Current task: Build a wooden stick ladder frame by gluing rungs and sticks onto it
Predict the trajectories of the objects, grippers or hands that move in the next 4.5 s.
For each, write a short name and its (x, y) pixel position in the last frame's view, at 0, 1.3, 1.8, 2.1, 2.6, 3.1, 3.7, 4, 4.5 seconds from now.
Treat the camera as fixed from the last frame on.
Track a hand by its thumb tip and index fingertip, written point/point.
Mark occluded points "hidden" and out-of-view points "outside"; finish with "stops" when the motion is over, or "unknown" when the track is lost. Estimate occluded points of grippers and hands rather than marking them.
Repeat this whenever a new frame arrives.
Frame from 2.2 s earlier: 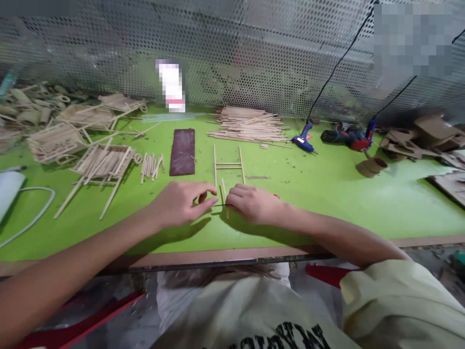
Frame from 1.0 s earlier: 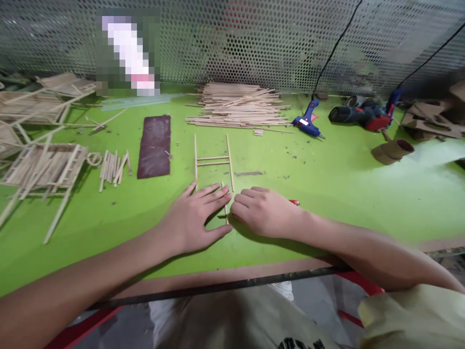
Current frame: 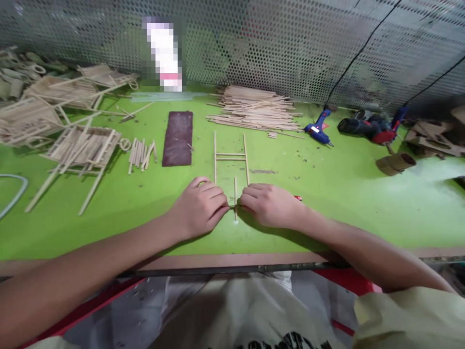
wooden ladder frame: (231, 157) (231, 157) (231, 157) (231, 157) (231, 157) (231, 157) (231, 157) (230, 158) (242, 167)
thin wooden stick: (235, 194) (250, 158) (254, 193) (271, 181) hidden hidden hidden hidden hidden
red and black utility knife: (265, 203) (292, 162) (302, 159) stops
left hand: (229, 206)/(224, 210) (238, 178)/(227, 191) (251, 192)/(237, 209) (255, 185)/(237, 206) (251, 194)/(242, 209) (247, 197)/(240, 206) (240, 192)/(235, 197) (218, 164)/(222, 165) (224, 175)/(230, 174)
right hand: (239, 204)/(243, 210) (278, 154)/(277, 152) (258, 190)/(258, 195) (272, 180)/(267, 186) (255, 196)/(252, 192) (285, 150)/(282, 155) (279, 156)/(276, 161) (276, 160)/(273, 162) (270, 166)/(268, 169)

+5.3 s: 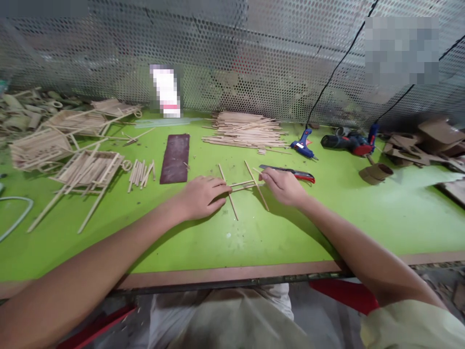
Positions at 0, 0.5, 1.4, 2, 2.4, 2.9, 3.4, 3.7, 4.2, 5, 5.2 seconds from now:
thin wooden stick: (256, 171) (240, 196) (236, 196) (246, 156) (253, 154) (250, 146) (248, 136) stops
blue hot glue gun: (302, 146) (302, 146) (303, 146) (305, 93) (305, 90) (289, 104) (280, 102) (276, 106) (275, 107) stops
left hand: (227, 198)/(232, 192) (235, 197)/(234, 199) (226, 192)/(229, 194) (238, 154)/(235, 156) (253, 153)/(252, 155) (247, 159)/(247, 163) (243, 136)/(242, 138) stops
right hand: (260, 177)/(258, 185) (248, 197)/(241, 195) (308, 141)/(304, 140) (304, 109)/(311, 96) (302, 104)/(306, 99) (291, 118)/(296, 115) (284, 117)/(289, 116) (283, 118)/(287, 119) stops

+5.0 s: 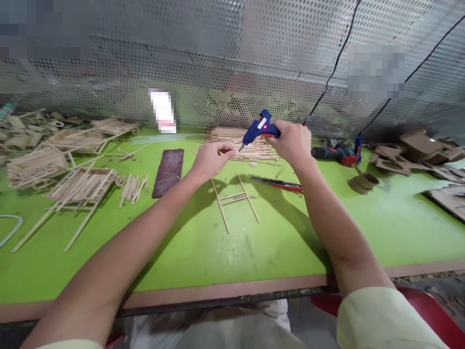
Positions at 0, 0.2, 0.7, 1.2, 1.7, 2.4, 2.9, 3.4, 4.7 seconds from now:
thin wooden stick: (239, 151) (238, 151) (237, 151) (237, 151) (236, 150) (236, 150) (233, 139) (244, 140) (244, 124)
blue hot glue gun: (259, 127) (261, 127) (264, 127) (265, 126) (269, 125) (269, 126) (275, 130) (296, 153) hidden
left hand: (234, 152)/(234, 154) (233, 152)/(234, 153) (232, 152)/(233, 153) (231, 152)/(232, 153) (231, 151)/(231, 153) (229, 151)/(230, 151) (221, 138)/(222, 139) (230, 137)/(231, 139) (230, 125)/(222, 126)
right hand: (270, 137)/(272, 137) (271, 136)/(273, 136) (274, 136)/(276, 136) (276, 136)/(278, 136) (279, 135)/(281, 136) (280, 136)/(281, 136) (280, 140)/(283, 136) (297, 153)/(301, 147) (260, 124)/(261, 129)

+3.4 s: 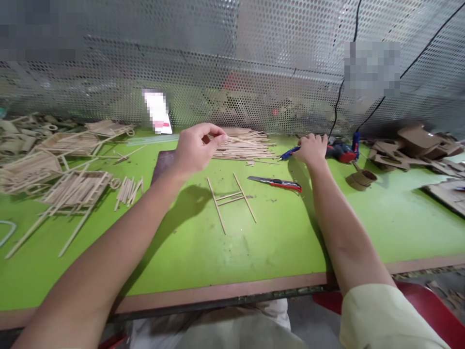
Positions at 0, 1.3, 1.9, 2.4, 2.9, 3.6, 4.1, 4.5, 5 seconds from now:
thin wooden stick: (238, 140) (238, 124) (240, 124) (240, 123) (251, 134) (229, 218) (228, 219) stops
left hand: (224, 137)/(225, 139) (223, 125)/(216, 126) (225, 125)/(218, 129) (224, 124)/(217, 128) (218, 119)/(217, 127) (224, 229)/(222, 192) (230, 238)/(222, 192) (235, 238)/(226, 194) (234, 237)/(227, 193)
right hand: (294, 151)/(298, 145) (254, 123)/(255, 128) (264, 109)/(258, 118) (256, 121)/(258, 127) (264, 132)/(264, 135) (230, 204)/(236, 206) (226, 205)/(235, 206) (225, 205)/(236, 204) (222, 206)/(232, 209)

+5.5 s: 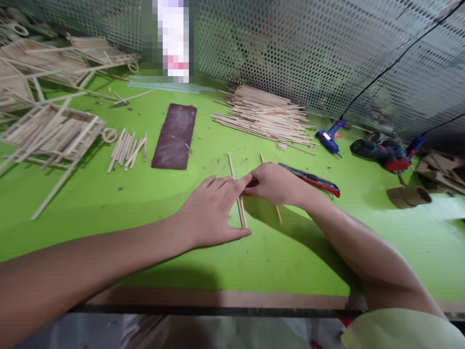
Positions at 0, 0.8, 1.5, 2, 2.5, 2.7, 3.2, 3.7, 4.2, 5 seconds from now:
left hand: (251, 231)/(248, 181) (252, 231)/(250, 179) (248, 232)/(248, 184) (247, 230)/(250, 187) (246, 233)/(250, 190) (243, 234)/(249, 192) (242, 230)/(249, 187) (242, 230)/(247, 185) (243, 230)/(248, 186) (243, 228)/(251, 188)
right hand: (239, 192)/(251, 199) (239, 192)/(253, 201) (252, 200)/(240, 200) (249, 205)/(237, 205) (250, 205)/(238, 205) (250, 205)/(239, 206) (244, 225)/(241, 202) (242, 226)/(239, 201) (242, 225)/(239, 204) (242, 222)/(240, 205)

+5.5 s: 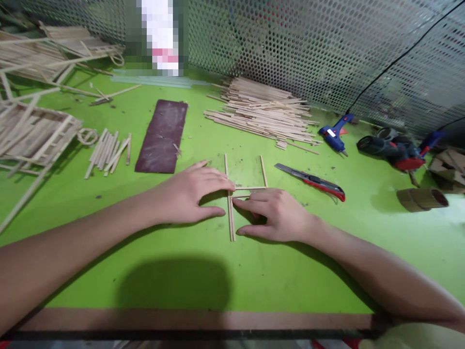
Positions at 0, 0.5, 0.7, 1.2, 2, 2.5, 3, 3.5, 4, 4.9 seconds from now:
left hand: (228, 213)/(235, 191) (232, 209)/(234, 189) (234, 208)/(234, 188) (236, 208)/(234, 189) (233, 209)/(234, 189) (233, 208)/(233, 189) (230, 223)/(234, 188) (236, 226)/(235, 189) (237, 228)/(235, 189) (238, 235)/(234, 188)

